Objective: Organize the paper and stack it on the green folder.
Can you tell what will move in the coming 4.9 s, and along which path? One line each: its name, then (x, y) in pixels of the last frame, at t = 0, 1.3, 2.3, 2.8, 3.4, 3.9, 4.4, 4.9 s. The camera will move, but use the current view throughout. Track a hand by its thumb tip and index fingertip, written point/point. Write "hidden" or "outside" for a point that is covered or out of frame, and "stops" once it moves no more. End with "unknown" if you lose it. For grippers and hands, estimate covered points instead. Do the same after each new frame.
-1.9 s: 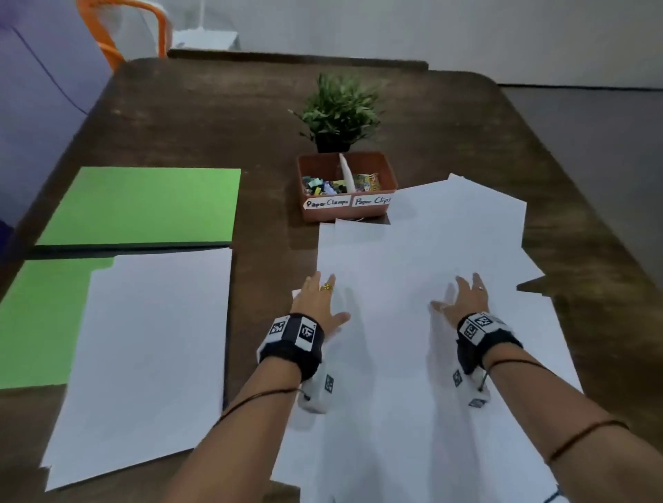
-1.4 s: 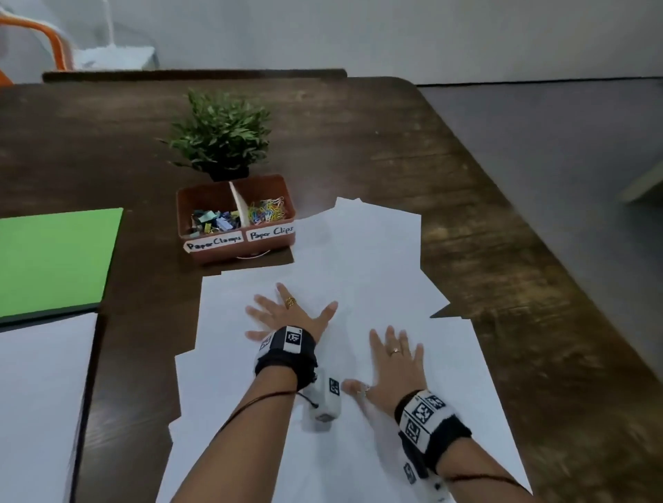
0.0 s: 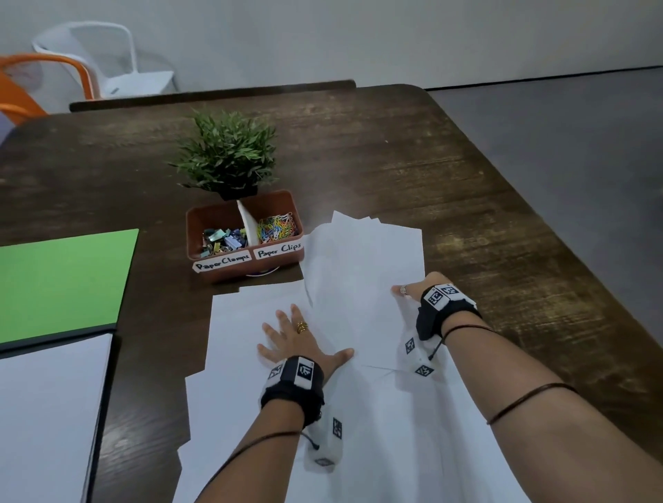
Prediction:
bunch of white paper sheets: (363, 285) (399, 322) (392, 314) (381, 283) (371, 273) (380, 262) (392, 245) (464, 177)
left hand: (355, 349)/(291, 305) (347, 347)/(317, 294) (344, 285)/(346, 291) (337, 271)/(314, 261) (341, 265)/(326, 265) (342, 260)/(341, 253) (310, 307)/(301, 270) (222, 282)/(225, 262)
right hand: (390, 289)/(419, 293) (447, 331)/(457, 313) (431, 325)/(437, 312) (414, 271)/(424, 270) (401, 275)/(416, 282) (409, 274)/(415, 262) (460, 247)/(485, 238) (581, 229)/(592, 208)

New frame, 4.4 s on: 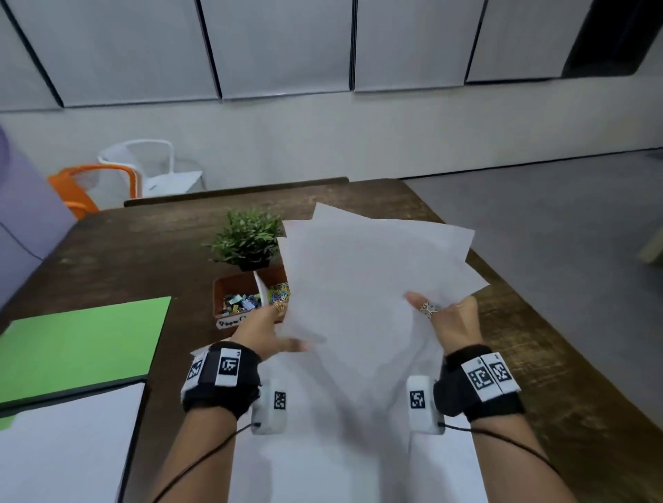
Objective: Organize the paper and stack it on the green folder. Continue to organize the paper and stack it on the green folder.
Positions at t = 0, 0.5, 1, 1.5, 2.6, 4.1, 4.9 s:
bunch of white paper sheets: (365, 296) (368, 248) (312, 343) (295, 352) (297, 379) (57, 485) outside
left hand: (308, 344)/(302, 318) (260, 302)/(261, 294) (237, 388)/(211, 356) (200, 396)/(198, 368) (236, 371)/(209, 347) outside (213, 482)/(176, 448)
right hand: (408, 294)/(422, 288) (420, 271)/(425, 262) (351, 367)/(375, 333) (344, 358)/(353, 335) (343, 362)/(355, 332) (103, 494)/(113, 465) (250, 494)/(287, 447)

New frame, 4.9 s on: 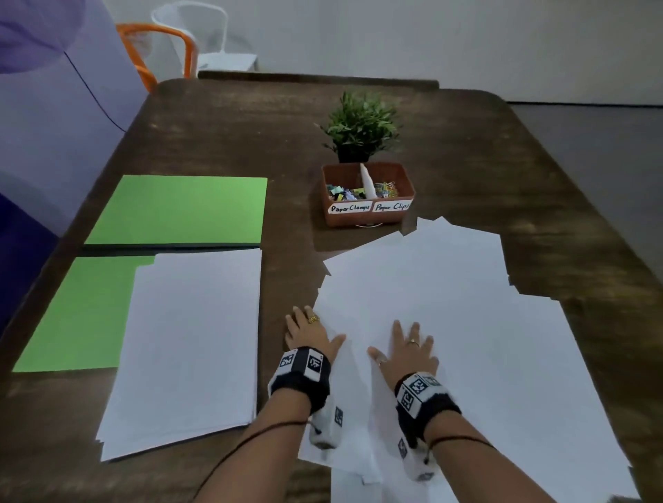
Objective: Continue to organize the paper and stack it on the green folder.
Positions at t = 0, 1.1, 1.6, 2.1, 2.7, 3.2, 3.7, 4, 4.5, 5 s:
bunch of white paper sheets: hidden (409, 312) (407, 312) (414, 312) (421, 287) (429, 276) (444, 298) (453, 325) (456, 356) (465, 250)
left hand: (341, 334)/(304, 304) (371, 353)/(356, 329) (379, 356)/(368, 316) (379, 345)/(374, 327) (394, 256)/(382, 251) (389, 236)/(344, 198) (405, 384)/(371, 342) (413, 409)/(370, 353) (418, 375)/(383, 359) (431, 287)/(416, 273)
right hand: (374, 348)/(400, 321) (448, 310)/(455, 294) (438, 321)/(455, 298) (454, 318)/(463, 320) (474, 319)/(475, 310) (469, 282)/(472, 267) (498, 308)/(494, 293) (511, 348)/(513, 341) (504, 382)/(498, 366) (593, 286)/(579, 266)

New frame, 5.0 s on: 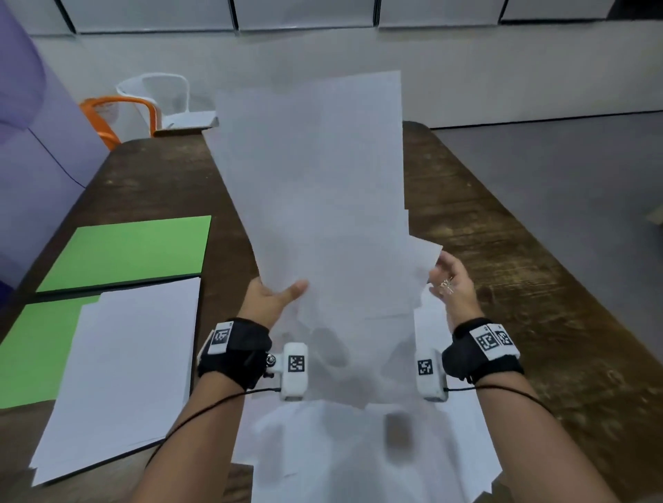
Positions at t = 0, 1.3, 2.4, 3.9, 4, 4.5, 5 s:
bunch of white paper sheets: (331, 249) (339, 210) (327, 255) (336, 260) (338, 259) (212, 297) (142, 363)
left hand: (306, 282)/(297, 273) (291, 208)/(289, 212) (275, 239)/(266, 235) (291, 258)/(279, 248) (293, 265)/(278, 255) (148, 295)/(132, 279) (90, 360)/(58, 331)
right hand: (423, 263)/(431, 251) (369, 220)/(377, 206) (365, 232)/(375, 220) (361, 263)/(368, 253) (361, 274)/(363, 262) (255, 296)/(257, 277) (170, 343)/(193, 316)

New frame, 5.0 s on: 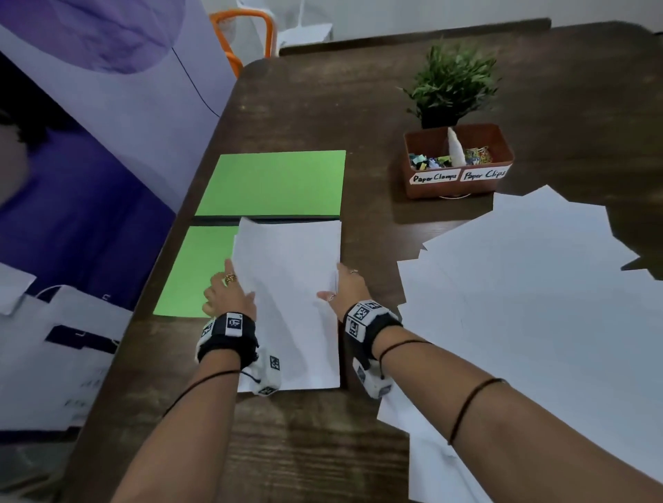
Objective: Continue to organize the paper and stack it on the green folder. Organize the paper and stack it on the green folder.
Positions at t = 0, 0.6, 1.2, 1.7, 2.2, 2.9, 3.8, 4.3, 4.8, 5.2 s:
bunch of white paper sheets: hidden (508, 273) (515, 280) (510, 278) (519, 276) (526, 258) (535, 295) (538, 269) (533, 290) (518, 285)
left hand: (251, 293)/(225, 261) (443, 314)/(419, 278) (464, 306)/(422, 275) (459, 308)/(423, 275) (455, 273)/(446, 284) (447, 305)/(453, 299) (490, 281)/(476, 279) (498, 287)/(486, 292) (461, 294)/(453, 281) (470, 272)/(454, 284)
right hand: (322, 291)/(340, 265) (488, 336)/(530, 293) (535, 332)/(543, 308) (556, 362)/(546, 317) (553, 366)/(542, 324) (559, 341)/(562, 331) (606, 362)/outside (631, 334)/(644, 317) (660, 304)/outside (607, 297)/(606, 292)

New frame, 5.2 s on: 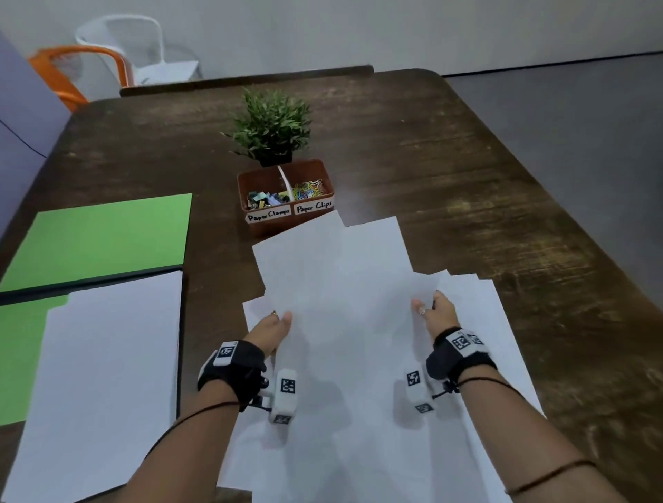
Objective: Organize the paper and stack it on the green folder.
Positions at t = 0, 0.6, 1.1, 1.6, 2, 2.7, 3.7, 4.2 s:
bunch of white paper sheets: (347, 306) (329, 238) (331, 222) (332, 259) (334, 248) (325, 261) (302, 276) (115, 371)
left hand: (297, 304)/(295, 316) (296, 275)/(288, 287) (280, 241)/(275, 245) (272, 228)/(234, 194) (275, 223)/(249, 203) (266, 236)/(223, 191) (236, 289)/(213, 269) (48, 387)/(13, 363)
right hand: (415, 301)/(416, 297) (378, 269)/(384, 254) (388, 238)/(391, 211) (375, 247)/(385, 217) (365, 232)/(375, 212) (362, 249)/(367, 232) (363, 283)/(364, 273) (178, 361)/(179, 340)

